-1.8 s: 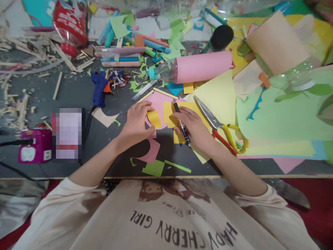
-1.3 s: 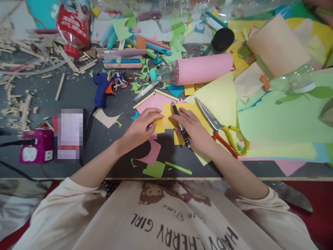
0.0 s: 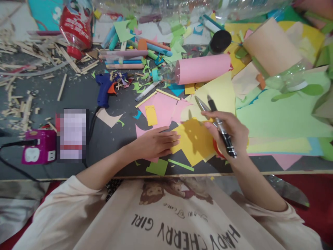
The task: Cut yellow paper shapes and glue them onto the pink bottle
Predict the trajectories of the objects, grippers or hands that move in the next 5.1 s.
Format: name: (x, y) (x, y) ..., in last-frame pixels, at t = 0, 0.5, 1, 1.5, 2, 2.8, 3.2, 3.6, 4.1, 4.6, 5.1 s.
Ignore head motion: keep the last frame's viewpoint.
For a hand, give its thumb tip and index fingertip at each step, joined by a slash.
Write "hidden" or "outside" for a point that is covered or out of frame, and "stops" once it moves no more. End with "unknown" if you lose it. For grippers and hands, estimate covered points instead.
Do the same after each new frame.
black pen: (222, 127) (176, 118) (177, 120) (178, 121) (178, 120) (179, 119) (208, 102) (207, 104) (195, 107) (190, 110) (191, 109)
small yellow paper piece: (151, 115) (153, 113) (159, 109) stops
small yellow paper piece: (168, 121) (168, 111) (165, 113) (166, 113) (166, 113) (166, 112) stops
notched bright yellow paper sheet: (194, 140) (186, 143) stops
left hand: (171, 151)/(179, 145) (151, 117)/(158, 117) (158, 121)/(165, 118) (157, 121)/(165, 118) (157, 121)/(165, 117) (158, 122)/(166, 118) (158, 122)/(167, 117) (161, 124)/(169, 117) (163, 126)/(169, 116) stops
right hand: (204, 123)/(202, 118) (168, 118)/(165, 117) (174, 120)/(165, 118) (174, 121)/(163, 118) (174, 121)/(164, 117) (174, 120)/(165, 117) (192, 91)/(184, 89) (196, 86)/(187, 93) (169, 105)/(173, 108) (170, 108)/(171, 112) (170, 107)/(170, 112)

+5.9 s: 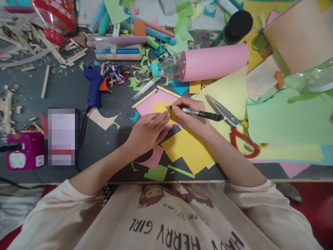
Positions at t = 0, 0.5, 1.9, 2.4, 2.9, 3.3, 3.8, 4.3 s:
black pen: (197, 112) (200, 112) (211, 107) (212, 106) (212, 106) (200, 115) (190, 118) (222, 112)
small yellow paper piece: (169, 112) (169, 112) (169, 112) (169, 112) (169, 112) (169, 112) (171, 116) (181, 115)
left hand: (165, 130)/(171, 118) (164, 129)/(170, 117) (164, 129)/(169, 119) (163, 129)/(169, 119) (162, 129)/(169, 119) (162, 129)/(169, 119) (163, 127)/(167, 122) (153, 114)/(160, 115)
right hand: (171, 108)/(173, 112) (177, 104)/(178, 110) (184, 101)/(189, 109) (186, 101)/(191, 109) (185, 103)/(190, 110) (178, 101)/(173, 99) (174, 105)/(168, 101) (188, 102)/(190, 89)

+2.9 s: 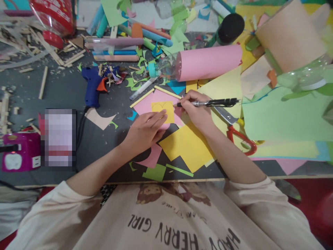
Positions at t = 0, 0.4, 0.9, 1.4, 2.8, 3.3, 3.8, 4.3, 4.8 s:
black pen: (207, 103) (196, 113) (187, 116) (216, 108) (187, 141) (187, 141) (187, 141) hidden hidden
scissors with red and yellow handles: (229, 119) (229, 119) (229, 119) (229, 119) (247, 114) (236, 150) (209, 149) (188, 148) (187, 148)
small yellow paper piece: (169, 112) (169, 112) (168, 116) (178, 114) (160, 109) (163, 116) (165, 122) (166, 125) (168, 126)
left hand: (159, 129)/(167, 118) (160, 129)/(167, 118) (161, 127)/(165, 121) (150, 113)/(157, 115) (164, 112)/(158, 117) (177, 129)/(167, 123) (171, 117)/(169, 130) (173, 119)/(166, 134) (174, 121)/(167, 138)
right hand: (182, 102)/(187, 109) (175, 100)/(170, 99) (172, 105)/(165, 100) (184, 100)/(185, 88) (248, 125)/(249, 115) (233, 154)/(213, 144) unknown

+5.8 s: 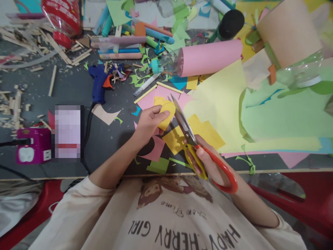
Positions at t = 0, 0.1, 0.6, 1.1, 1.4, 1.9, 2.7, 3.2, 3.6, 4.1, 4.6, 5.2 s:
scissors with red and yellow handles: (190, 138) (190, 138) (192, 138) (194, 140) (194, 140) (190, 142) (191, 142) (191, 140) (190, 140) (194, 137) (194, 136) (197, 111)
small yellow paper piece: (159, 101) (159, 101) (159, 101) (159, 101) (159, 101) (159, 101) (159, 101) (159, 101) (159, 101) (159, 101) (157, 109) (177, 134)
small yellow paper piece: (166, 115) (167, 115) (165, 112) (162, 108) (159, 107) (156, 109) (161, 112) (160, 108) (160, 105) (144, 79) stops
left hand: (172, 114)/(166, 120) (172, 114)/(165, 120) (170, 112)/(163, 119) (169, 108)/(160, 115) (167, 104)/(157, 112) (169, 110)/(166, 119) (172, 117)/(167, 121) (171, 114)/(163, 124) (169, 115)/(165, 121) (153, 98)/(152, 100) (159, 111)/(158, 105) (185, 139)/(171, 123)

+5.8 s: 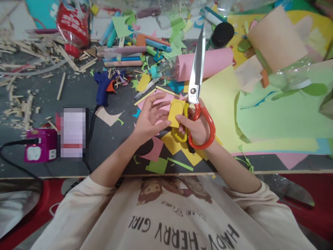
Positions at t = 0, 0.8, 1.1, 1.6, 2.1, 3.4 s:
scissors with red and yellow handles: (194, 95) (205, 93) (204, 92) (199, 103) (196, 145) (184, 139)
small yellow paper piece: (176, 113) (179, 119) (178, 121) (171, 123) (165, 118) (166, 122)
left hand: (172, 120)/(164, 101) (184, 128)/(170, 134) (186, 129)/(173, 136) (182, 125)/(178, 136) (173, 119)/(176, 130) (176, 122)/(168, 137)
right hand: (172, 113)/(184, 105) (184, 107)/(194, 101) (183, 108)/(192, 101) (184, 117)/(190, 111) (212, 169)/(193, 162) (195, 155)/(180, 153)

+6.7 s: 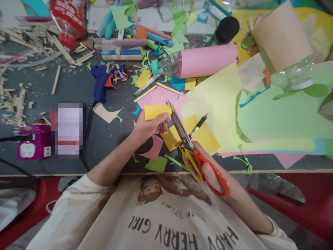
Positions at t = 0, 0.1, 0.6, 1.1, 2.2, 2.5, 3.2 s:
black pen: (197, 127) (197, 127) (197, 127) (197, 127) (197, 127) (187, 129) (187, 95)
scissors with red and yellow handles: hidden (188, 143) (188, 143) (188, 142) (233, 113) stops
small yellow paper piece: (158, 112) (158, 112) (159, 114) (160, 112) (145, 96) (147, 97) (169, 111)
left hand: (170, 115)/(168, 123) (170, 117)/(166, 125) (171, 122)/(165, 129) (171, 121)/(164, 129) (156, 100)/(156, 111) (158, 102)/(158, 113) (169, 115)/(165, 113)

